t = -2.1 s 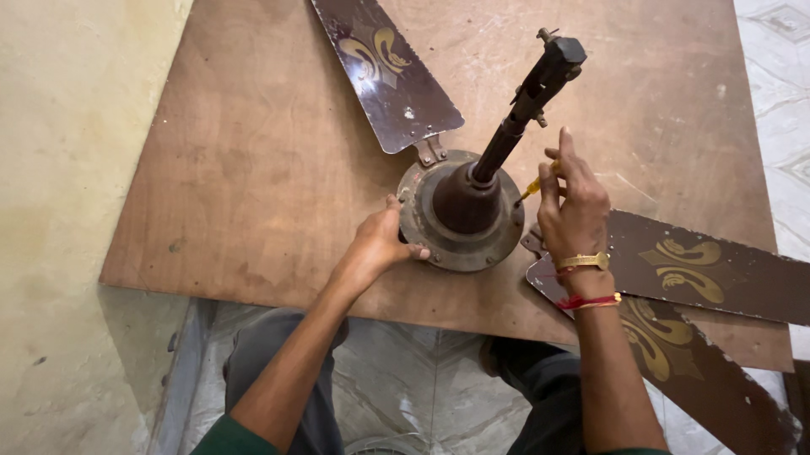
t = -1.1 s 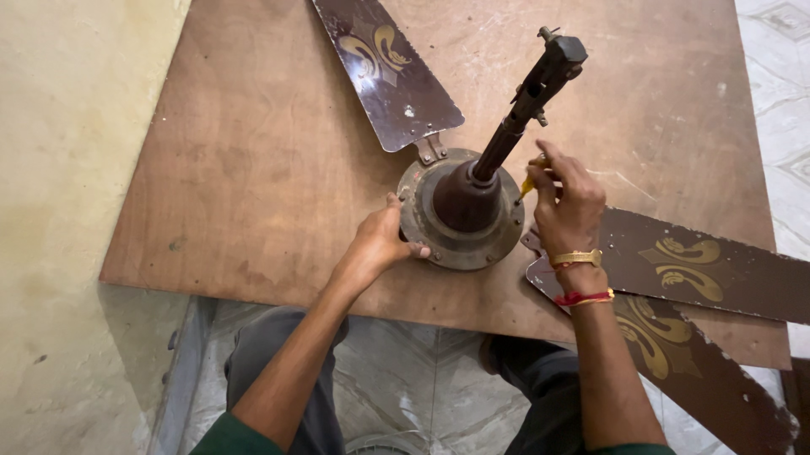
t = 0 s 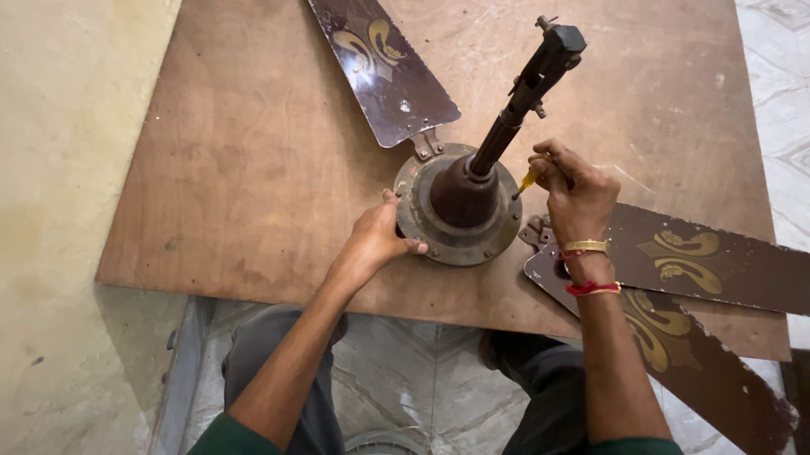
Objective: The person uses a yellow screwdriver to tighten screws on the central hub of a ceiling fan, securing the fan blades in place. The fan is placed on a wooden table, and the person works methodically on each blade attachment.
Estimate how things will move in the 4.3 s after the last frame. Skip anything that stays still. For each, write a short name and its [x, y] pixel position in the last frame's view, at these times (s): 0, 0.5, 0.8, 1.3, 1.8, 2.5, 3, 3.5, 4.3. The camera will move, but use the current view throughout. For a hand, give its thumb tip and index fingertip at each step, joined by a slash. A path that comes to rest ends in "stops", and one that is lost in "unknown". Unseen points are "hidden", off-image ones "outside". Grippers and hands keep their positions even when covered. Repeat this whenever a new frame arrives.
yellow screwdriver: [532, 176] [534, 185] [522, 195] [488, 235] [568, 267] hidden hidden hidden [547, 297]
brown ceiling fan hub with downrod and one blade: [462, 197] [464, 201] [457, 202] [461, 202] [461, 198] [458, 199] [449, 191] [456, 192] [418, 201]
left hand: [424, 251]/[384, 187] [420, 249]/[386, 186] [407, 238]/[388, 183] [401, 219]/[387, 210] [410, 219]/[390, 213] [400, 209]/[390, 193] [400, 215]/[393, 201] [403, 224]/[403, 183] [362, 226]/[361, 184]
right hand: [541, 157]/[540, 142] [542, 157]/[549, 144] [525, 173]/[533, 159] [502, 199]/[507, 194] [546, 196]/[542, 200] [504, 238]/[506, 261] [476, 254]/[476, 277] [478, 261]/[483, 282] [539, 234]/[534, 251]

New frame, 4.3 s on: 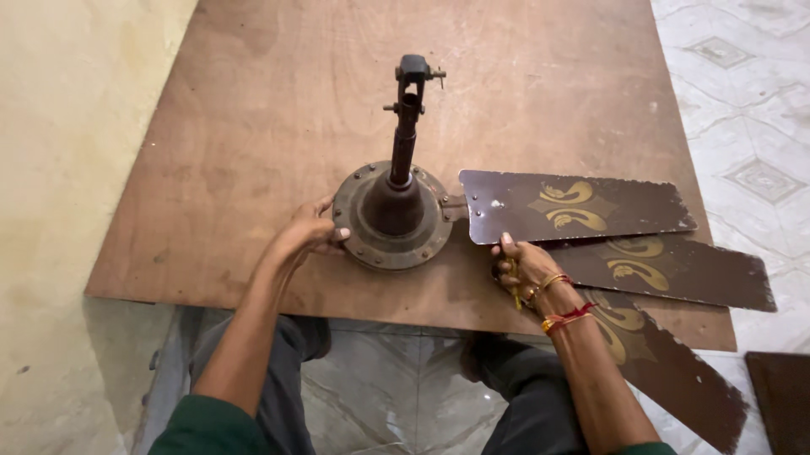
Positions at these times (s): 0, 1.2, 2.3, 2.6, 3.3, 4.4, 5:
yellow screwdriver: [515, 291] [471, 192] [458, 195] [457, 196] [461, 194] [458, 177] [453, 179]
left hand: [343, 229]/[342, 194] [392, 243]/[372, 175] [404, 242]/[371, 173] stops
right hand: [504, 234]/[500, 249] [480, 175]/[488, 168] [456, 184]/[458, 166] [456, 184]/[462, 161] [461, 182]/[468, 166] [468, 161]/[471, 148] [458, 163]/[463, 148]

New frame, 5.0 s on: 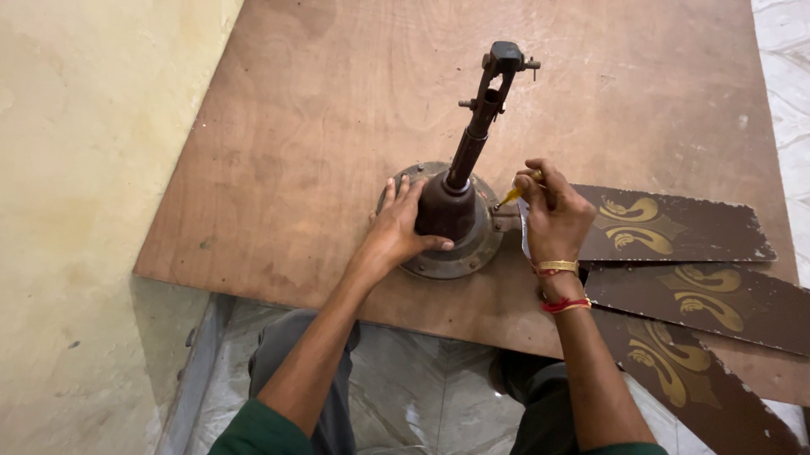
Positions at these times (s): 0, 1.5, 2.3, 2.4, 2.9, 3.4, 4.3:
right hand: [522, 175]/[529, 159] [507, 183]/[506, 148] [510, 175]/[518, 155] [518, 171]/[525, 143] [519, 170]/[524, 146] [512, 177]/[519, 151] [524, 188]/[532, 168]

